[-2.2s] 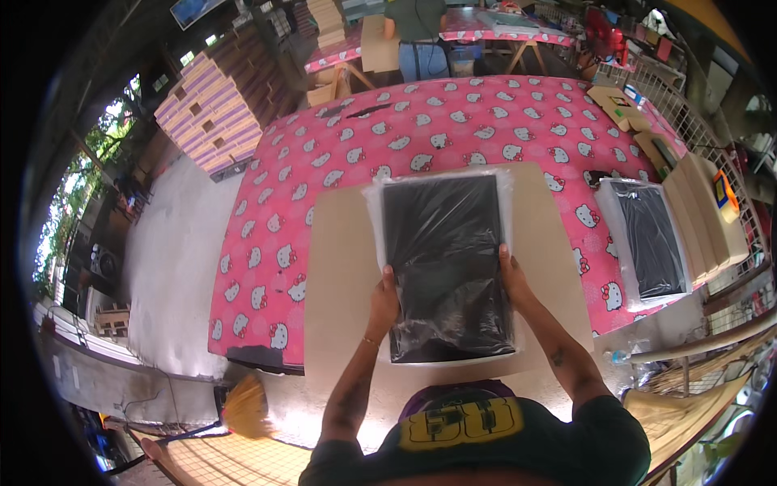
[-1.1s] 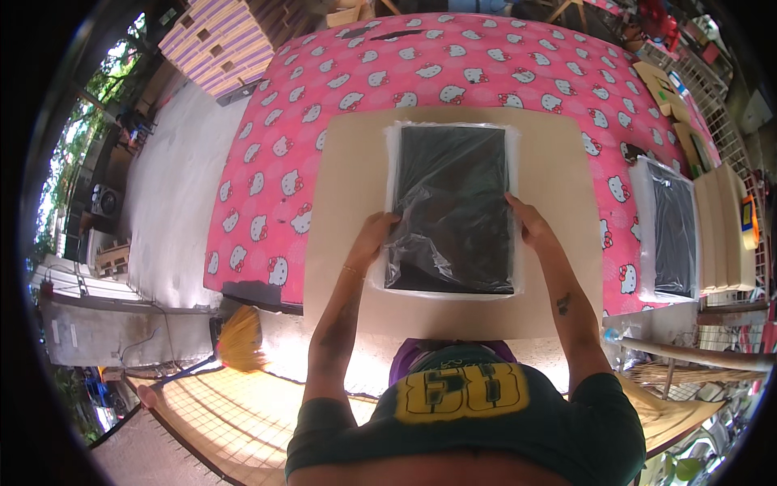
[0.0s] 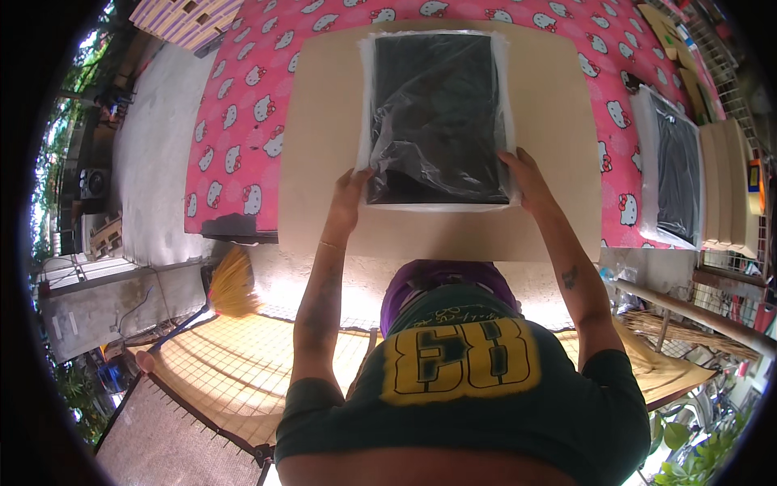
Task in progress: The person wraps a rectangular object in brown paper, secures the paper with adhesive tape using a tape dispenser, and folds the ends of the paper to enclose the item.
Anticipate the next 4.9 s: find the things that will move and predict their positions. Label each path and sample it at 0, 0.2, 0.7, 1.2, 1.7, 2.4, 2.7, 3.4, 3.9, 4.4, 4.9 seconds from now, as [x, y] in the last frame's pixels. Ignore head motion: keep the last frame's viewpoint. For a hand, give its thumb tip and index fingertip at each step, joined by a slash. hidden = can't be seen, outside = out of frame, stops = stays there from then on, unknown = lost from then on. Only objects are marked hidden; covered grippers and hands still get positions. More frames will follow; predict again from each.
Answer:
brown wrapping paper sheet: [437, 136] [437, 136] [444, 138] [443, 134] [440, 137] [443, 146] [437, 152] [441, 139] [447, 132] [435, 139] [468, 145]
left hand: [365, 169]/[375, 170] [366, 171]/[371, 168] [283, 194]/[263, 195] [275, 192]/[272, 194] [271, 195]/[267, 199] [275, 201]/[270, 206] [335, 197]/[338, 186] [436, 199]/[432, 192] [377, 108]/[379, 111] [376, 110]/[389, 112] [445, 90]/[440, 97]
right hand: [500, 150]/[497, 149] [500, 149]/[496, 149] [584, 168]/[602, 166] [599, 167]/[605, 166] [595, 174]/[601, 176] [590, 174]/[593, 172] [518, 154]/[524, 149] [457, 166]/[453, 157] [514, 129]/[521, 122] [497, 142]/[502, 135] [510, 192]/[531, 194]

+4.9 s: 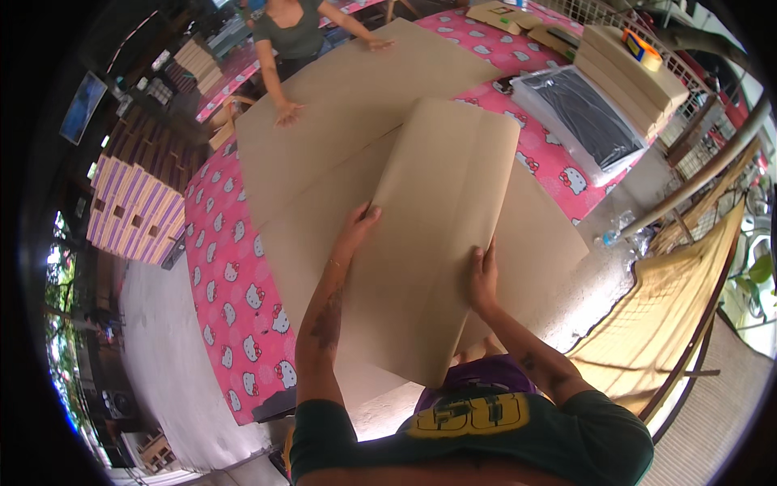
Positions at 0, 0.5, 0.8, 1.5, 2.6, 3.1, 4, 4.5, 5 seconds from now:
brown wrapping paper sheet: [425, 237] [441, 243] [440, 238] [430, 237] [434, 242] [445, 233] [443, 233] [447, 233] [439, 238]
left hand: [381, 208]/[381, 215] [400, 213]/[393, 191] [421, 228]/[414, 204] [440, 242]/[430, 221] [423, 219]/[408, 220] [453, 227]/[423, 224] [450, 230]/[433, 238] [457, 221]/[438, 241] [438, 255]/[436, 247]
right hand: [477, 247]/[494, 236] [465, 267]/[469, 234] [463, 259]/[459, 234] [455, 258]/[451, 236] unknown

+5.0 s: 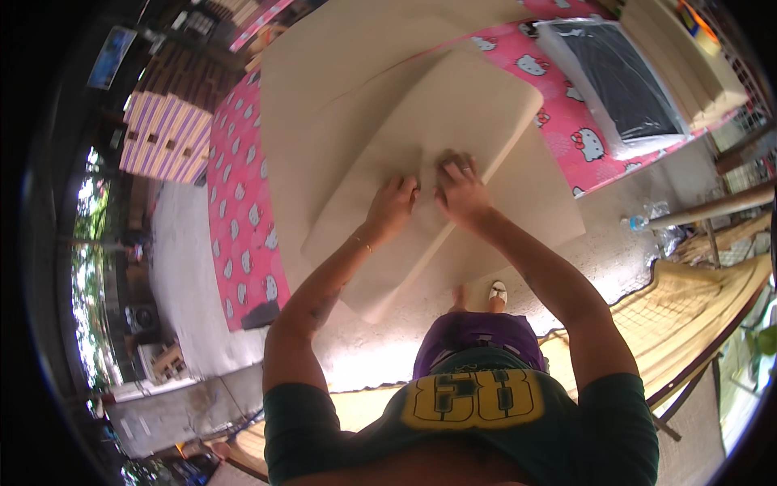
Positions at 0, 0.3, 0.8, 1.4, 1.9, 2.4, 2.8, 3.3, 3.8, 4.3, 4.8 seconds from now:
left hand: [416, 194]/[416, 185] [381, 252]/[377, 237] [351, 176]/[349, 177] [413, 114]/[402, 123] [356, 172]/[349, 182] [416, 93]/[403, 103] [335, 200]/[335, 206] [422, 83]/[414, 92] [335, 204]/[337, 207] [412, 98]/[408, 107] [435, 198]/[422, 163]
right hand: [435, 190]/[439, 165] [441, 188]/[442, 164] [446, 191]/[444, 167] [456, 197]/[452, 172] [451, 199]/[447, 172] [447, 195]/[443, 170] [450, 197]/[448, 171] [446, 196]/[444, 173] [452, 195]/[448, 169] [451, 196]/[447, 170] [445, 191]/[443, 168]

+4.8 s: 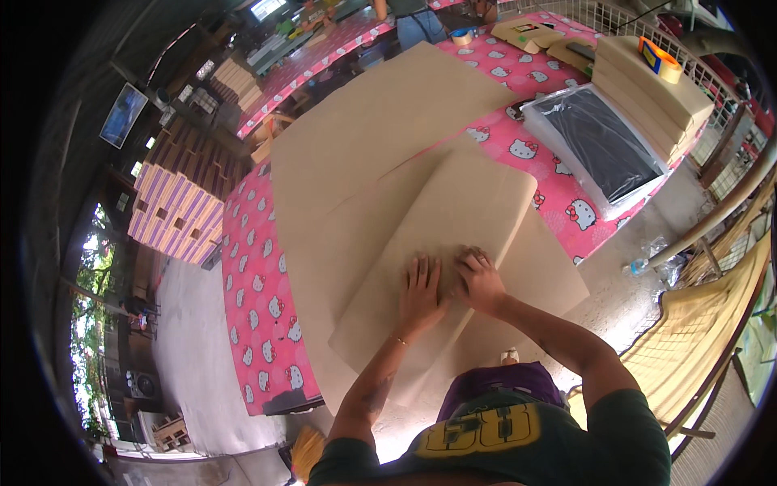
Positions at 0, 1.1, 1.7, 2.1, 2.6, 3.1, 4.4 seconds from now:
left hand: [451, 288]/[436, 258] [449, 267]/[440, 272] [451, 269]/[442, 274] [450, 268]/[442, 263] [451, 269]/[441, 258] [446, 270]/[445, 270] [451, 256]/[443, 255]
right hand: [460, 281]/[456, 261] [454, 325]/[475, 312] [461, 321]/[482, 307] [497, 260]/[513, 251] [512, 221]/[535, 211] [439, 350]/[466, 333] [457, 283]/[454, 255]

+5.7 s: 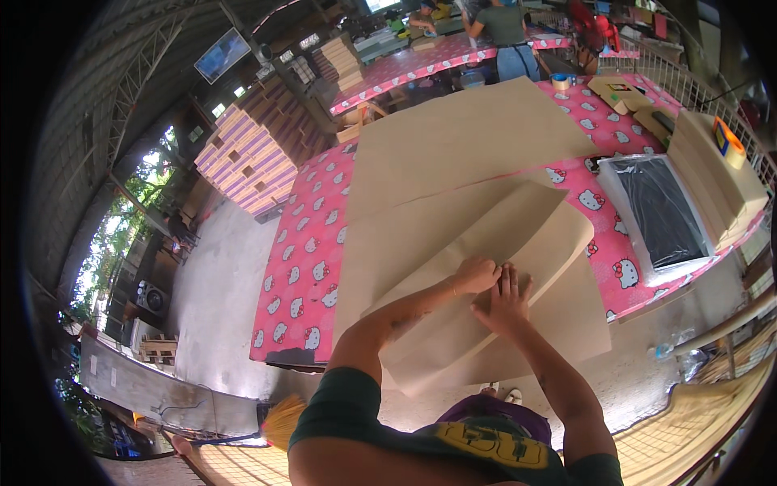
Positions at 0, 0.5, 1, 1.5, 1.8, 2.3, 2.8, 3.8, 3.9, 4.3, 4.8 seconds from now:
brown wrapping paper sheet: [486, 289] [486, 286] [484, 281] [495, 283] [485, 282] [478, 283] [464, 284] [472, 283] [469, 282] [481, 279] [507, 275]
left hand: [501, 270]/[485, 277] [500, 274]/[487, 280] [500, 277]/[486, 281] [505, 278]/[495, 282] [492, 280]/[488, 278] [435, 360]/[429, 336] [396, 290]/[394, 286] [434, 265]/[426, 272] [410, 280]/[405, 285] [415, 265]/[417, 253] [668, 206]/[664, 186]
right hand: [475, 308]/[499, 270] [475, 309]/[497, 270] [475, 310]/[494, 272] [498, 293]/[509, 281] [491, 301]/[496, 291] [497, 300]/[500, 293] [502, 296]/[503, 289] [504, 300]/[505, 293] [504, 301]/[505, 293] [498, 303]/[503, 295] [480, 304]/[485, 293]

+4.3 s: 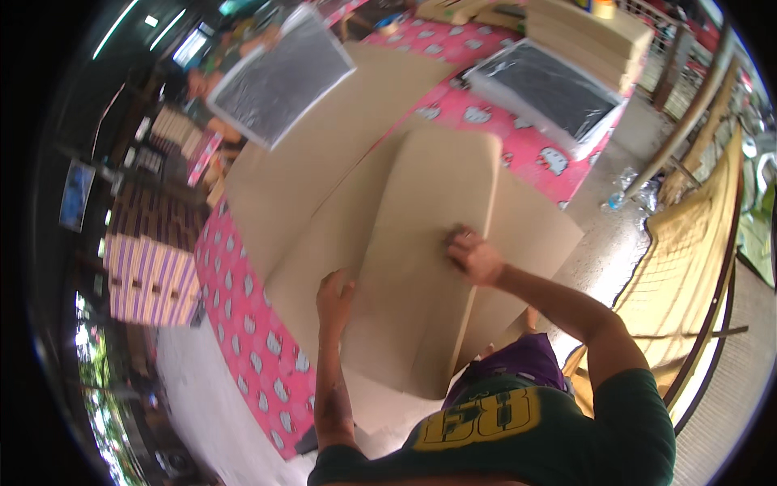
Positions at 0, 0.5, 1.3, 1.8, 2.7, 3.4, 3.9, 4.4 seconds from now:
brown wrapping paper sheet: [422, 255] [443, 235] [435, 230] [441, 224] [432, 254] stops
orange tape dispenser with tape roll: [597, 6] [597, 6] [591, 4] [562, 15] [406, 256] [418, 239] [430, 243] [439, 236]
left hand: [351, 282]/[344, 269] [565, 81]/[550, 65] outside [557, 11]/[551, 14] [388, 272]/[387, 244] [410, 243]/[398, 222] [431, 248]/[418, 226] [439, 237]/[427, 217]
right hand: [452, 265]/[452, 254] [436, 276]/[433, 263] [426, 287]/[424, 271] [435, 281]/[430, 267] [455, 257]/[451, 250] [457, 257]/[453, 251] [445, 196]/[438, 211] [441, 199]/[442, 205]

